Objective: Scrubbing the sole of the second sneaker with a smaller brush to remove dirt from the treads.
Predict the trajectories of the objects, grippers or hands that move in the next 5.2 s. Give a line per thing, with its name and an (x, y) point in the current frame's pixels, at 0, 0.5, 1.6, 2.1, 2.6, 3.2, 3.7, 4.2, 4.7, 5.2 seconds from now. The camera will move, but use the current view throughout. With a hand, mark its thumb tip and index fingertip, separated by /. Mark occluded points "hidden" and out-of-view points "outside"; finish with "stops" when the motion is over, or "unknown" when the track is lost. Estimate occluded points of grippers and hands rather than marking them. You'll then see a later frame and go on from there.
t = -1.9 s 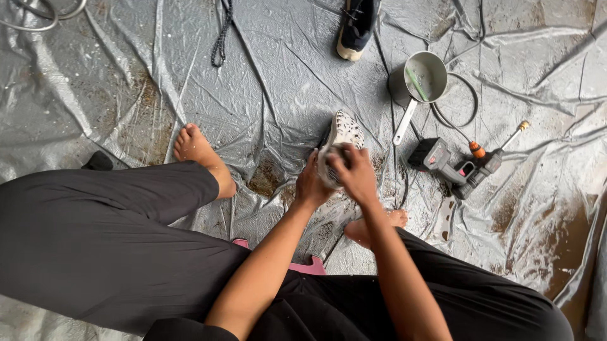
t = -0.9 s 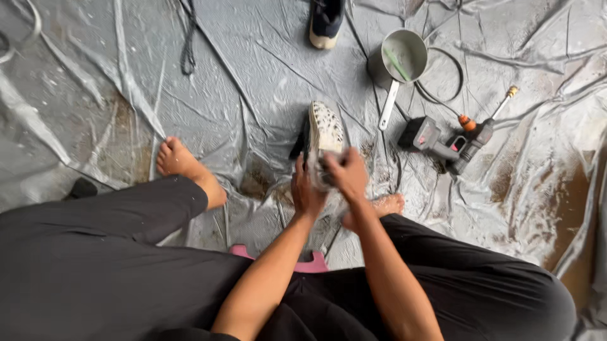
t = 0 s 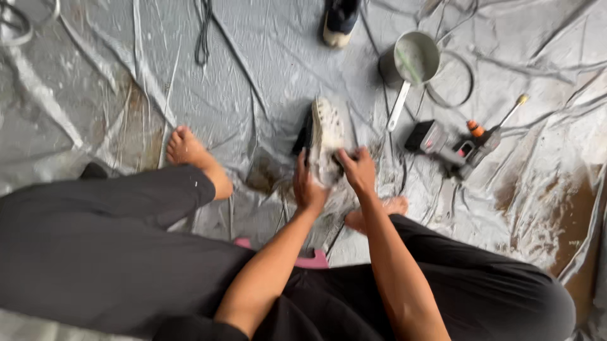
small black scrub brush: (343, 161) (335, 157) (327, 154) (329, 157) (339, 152) (339, 152) (330, 153) (323, 153) (344, 142) (332, 154)
left hand: (331, 176)/(312, 155) (327, 178)/(315, 154) (325, 176)/(312, 152) (321, 175)/(303, 149) (326, 173)/(306, 151) (323, 172)/(305, 146) (327, 175)/(310, 150) (321, 172)/(308, 149) (326, 171)/(317, 125) (322, 174)/(314, 139)
right hand: (338, 149)/(351, 157) (325, 146)/(337, 149) (311, 145)/(327, 147) (320, 145)/(337, 147) (328, 139)/(340, 149) (327, 142)/(344, 148) (316, 143)/(333, 147) (303, 148)/(322, 148) (347, 120)/(356, 139) (331, 138)/(342, 155)

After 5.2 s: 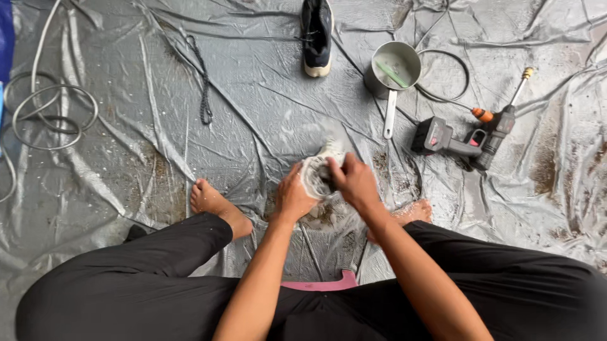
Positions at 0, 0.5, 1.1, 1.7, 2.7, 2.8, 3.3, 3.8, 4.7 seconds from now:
dark sneaker with white patterned sole: (322, 170) (313, 171) stops
small black scrub brush: (332, 174) (334, 174) (318, 178) (311, 176) (316, 174) (332, 170) (321, 177) (328, 175) (320, 175)
left hand: (327, 195)/(313, 164) (314, 202)/(305, 160) (319, 194)/(300, 157) (323, 187)/(304, 158) (328, 193)/(307, 164) (328, 195)/(305, 162) (326, 192)/(302, 161) (327, 196)/(304, 162) (328, 197)/(304, 163)
right hand: (326, 161)/(343, 173) (337, 166)/(345, 176) (322, 168)/(326, 174) (321, 168)/(324, 170) (328, 165)/(327, 167) (344, 163)/(345, 166) (327, 167)/(327, 170) (337, 165)/(338, 169) (325, 168)/(326, 172)

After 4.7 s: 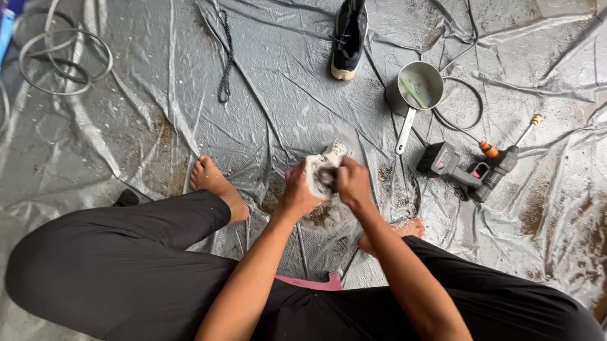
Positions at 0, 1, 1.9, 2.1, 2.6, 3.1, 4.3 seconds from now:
small black scrub brush: (329, 176) (347, 174) (336, 176) (333, 178) (332, 175) (347, 173) (339, 175)
right hand: (337, 170)/(336, 174) (358, 169)/(358, 174) (345, 170)/(344, 173) (346, 168)/(343, 171) (343, 167)/(341, 173) (360, 167)/(359, 174) (346, 166)/(347, 174)

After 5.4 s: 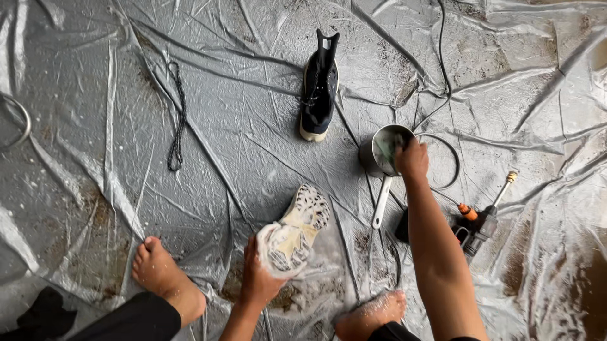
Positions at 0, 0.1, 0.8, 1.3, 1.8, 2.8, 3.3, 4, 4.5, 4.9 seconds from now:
dark sneaker with white patterned sole: (294, 230) (291, 230) (279, 244) (290, 240) (304, 236) (295, 242) (295, 236) (294, 238) (302, 259) (301, 249)
small black scrub brush: (399, 145) (394, 149) (306, 236) (297, 247) (304, 260) (370, 225) (404, 152) (333, 221) (325, 250) (335, 249)
left hand: (303, 266)/(272, 227) (301, 264)/(268, 225) (299, 271)/(277, 227) (301, 271)/(280, 235) (305, 268)/(293, 238) (292, 281)/(265, 237) (296, 269)/(257, 234) (301, 271)/(263, 232) (302, 301)/(281, 256) (300, 274)/(288, 257)
right hand: (400, 146)/(410, 144) (390, 154)/(396, 154) (309, 240)/(308, 226) (295, 257)/(293, 243) (301, 264)/(302, 247) (378, 219)/(373, 223) (405, 156)/(413, 153) (338, 230)/(340, 209) (311, 257)/(331, 243) (316, 241)/(326, 242)

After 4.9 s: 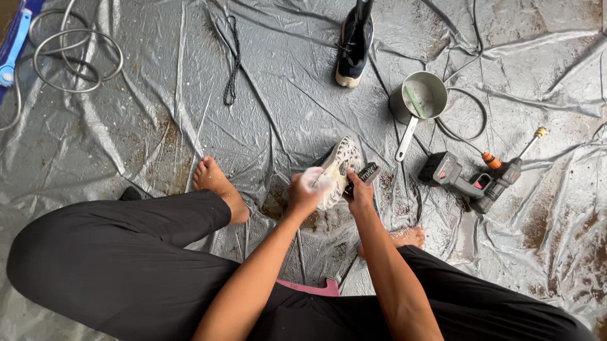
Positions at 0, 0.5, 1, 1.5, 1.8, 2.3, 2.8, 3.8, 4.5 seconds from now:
dark sneaker with white patterned sole: (334, 172) (330, 146) (319, 170) (320, 171) (320, 171) (319, 167) stops
small black scrub brush: (363, 179) (363, 142) (335, 166) (341, 174) (337, 175) (327, 172) (330, 170) (321, 167) (320, 166)
left hand: (333, 185)/(324, 173) (304, 163)/(323, 168) (308, 175)/(315, 184) (304, 176)/(319, 188) (301, 175)/(316, 185) (301, 176)/(308, 190) (301, 164)/(314, 178) (306, 165)/(316, 180) (305, 168)/(304, 186)
right hand: (347, 169)/(355, 175) (343, 147)/(356, 145) (332, 163)/(338, 161) (331, 170)/(345, 168) (323, 172)/(339, 167) (308, 173)/(327, 166) (315, 168)/(332, 164) (297, 168)/(313, 160) (298, 168)/(313, 161)

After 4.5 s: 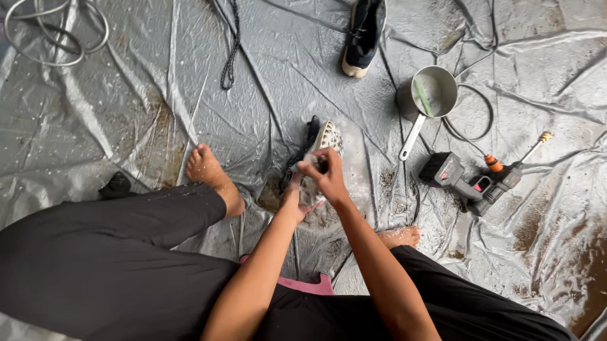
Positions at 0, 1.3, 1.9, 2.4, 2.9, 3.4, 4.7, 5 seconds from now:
small black scrub brush: (320, 164) (340, 170) (335, 171) (338, 171) (323, 168) (343, 170) (342, 161) (435, 102)
left hand: (304, 164)/(301, 182) (304, 167)/(306, 181) (300, 171)/(309, 182) (305, 172)/(306, 186) (305, 166)/(309, 181) (301, 169)/(306, 182) (325, 188)/(281, 157) (313, 192)/(289, 162)
right hand: (296, 166)/(312, 158) (324, 166)/(340, 165) (314, 171)/(331, 169) (316, 169)/(331, 165) (299, 168)/(317, 159) (325, 169)/(342, 167) (347, 147)/(344, 152) (429, 106)/(442, 105)

